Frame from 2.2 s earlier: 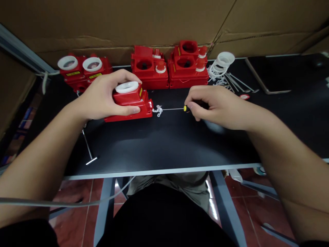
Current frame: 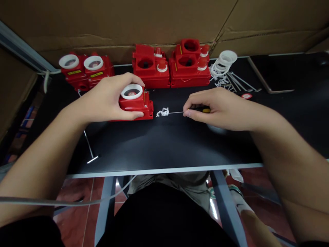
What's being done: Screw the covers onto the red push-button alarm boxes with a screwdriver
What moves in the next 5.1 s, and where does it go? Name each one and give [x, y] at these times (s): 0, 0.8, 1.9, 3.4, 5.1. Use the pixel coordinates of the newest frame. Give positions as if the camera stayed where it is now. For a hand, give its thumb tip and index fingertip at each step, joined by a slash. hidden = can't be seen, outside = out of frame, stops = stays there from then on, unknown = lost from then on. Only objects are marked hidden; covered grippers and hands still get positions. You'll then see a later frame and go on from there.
black and yellow screwdriver: [190, 110] [192, 113] [186, 111] [224, 74] [243, 55]
short white chain: [163, 113] [166, 116] [170, 129] [170, 126] [220, 62]
left hand: [142, 114]/[144, 89] [157, 114]/[156, 122] [167, 124]/[166, 125] [156, 116]/[154, 122] [130, 86]/[129, 92]
right hand: [179, 117]/[187, 120] [184, 120]/[193, 123] [162, 135]/[167, 120] [205, 85]/[202, 87] [219, 62]/[218, 58]

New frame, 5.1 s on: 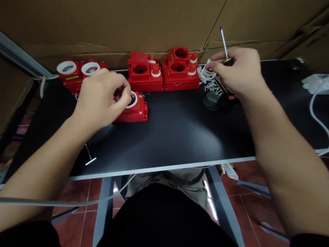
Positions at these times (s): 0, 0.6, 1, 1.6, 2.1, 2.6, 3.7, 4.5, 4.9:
red alarm box with white ring: [130, 108] [130, 108] [136, 110] [151, 119] [153, 121] [153, 121] [147, 117] [151, 121] [152, 122]
black and yellow screwdriver: [228, 62] [217, 64] [186, 84] [205, 71] [197, 82] [195, 86] [195, 89] stops
left hand: [127, 90]/[125, 95] [124, 103]/[118, 81] [143, 118]/[139, 102] [153, 134]/[152, 112] [151, 135]/[152, 114] [155, 135]/[154, 114] [147, 130]/[147, 108] unknown
right hand: [207, 68]/[206, 64] [208, 72]/[199, 71] [182, 91]/[172, 84] [211, 64]/[218, 47] [205, 69]/[212, 55] [202, 81]/[204, 59] [211, 69]/[215, 67] [211, 61]/[200, 64] [213, 56]/[189, 69]

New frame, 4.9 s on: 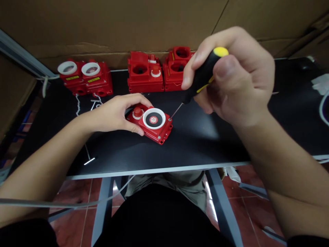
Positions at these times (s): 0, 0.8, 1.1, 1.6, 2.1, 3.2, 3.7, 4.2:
left hand: [149, 135]/[151, 112] [150, 135]/[152, 111] [147, 133]/[153, 112] [147, 135]/[155, 114] stops
right hand: [210, 57]/[186, 70] [190, 79]/[188, 66] [198, 79]/[186, 69] [197, 76]/[199, 68] [179, 85]/[196, 50] [183, 97]/[202, 64] [198, 79]/[191, 48] [203, 89]/[207, 68]

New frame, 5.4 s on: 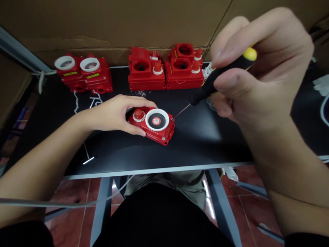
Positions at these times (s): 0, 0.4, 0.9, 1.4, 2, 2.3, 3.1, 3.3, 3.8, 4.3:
black and yellow screwdriver: [204, 92] [201, 90] [201, 85] [200, 91] [201, 94] [204, 92] [200, 94] [201, 93] [200, 89] [204, 91]
right hand: [212, 76]/[225, 59] [214, 67]/[231, 43] [226, 60]/[224, 44] [207, 75]/[217, 36] unknown

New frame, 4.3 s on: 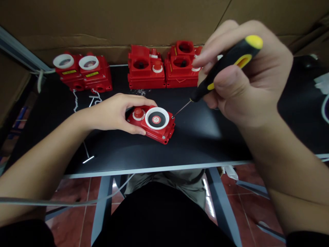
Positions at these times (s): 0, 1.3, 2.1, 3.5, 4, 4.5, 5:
black and yellow screwdriver: [204, 88] [206, 84] [208, 88] [206, 87] [205, 84] [211, 81] [225, 65]
small silver cover screw: [173, 117] [174, 117] [174, 116] [174, 117] [174, 117] [175, 116] [187, 105]
right hand: [216, 59]/[191, 58] [231, 51]/[239, 35] unknown

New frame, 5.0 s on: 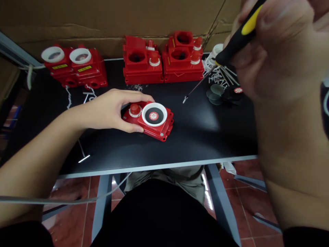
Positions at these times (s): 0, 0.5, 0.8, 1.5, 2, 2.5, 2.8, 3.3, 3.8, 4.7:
red alarm box with white ring: [150, 120] [150, 120] [150, 119] [149, 113] [149, 112] [150, 112] [150, 111] [150, 111] [149, 111] [152, 115]
black and yellow screwdriver: [228, 52] [247, 34] [245, 34] [219, 68] [199, 83] [199, 84] [194, 89] [196, 100] [200, 91] [209, 98]
small silver cover screw: [162, 134] [162, 134] [162, 134] [162, 134] [168, 119] [168, 119] [169, 119] [169, 119] [168, 118] [171, 124]
left hand: [146, 132]/[157, 110] [146, 132]/[156, 109] [146, 131]/[156, 110] [150, 127]/[146, 107] [151, 125]/[144, 107] [151, 125]/[142, 109] [151, 125]/[142, 109] [152, 126]/[141, 111] [151, 126]/[141, 112] [153, 129]/[150, 112]

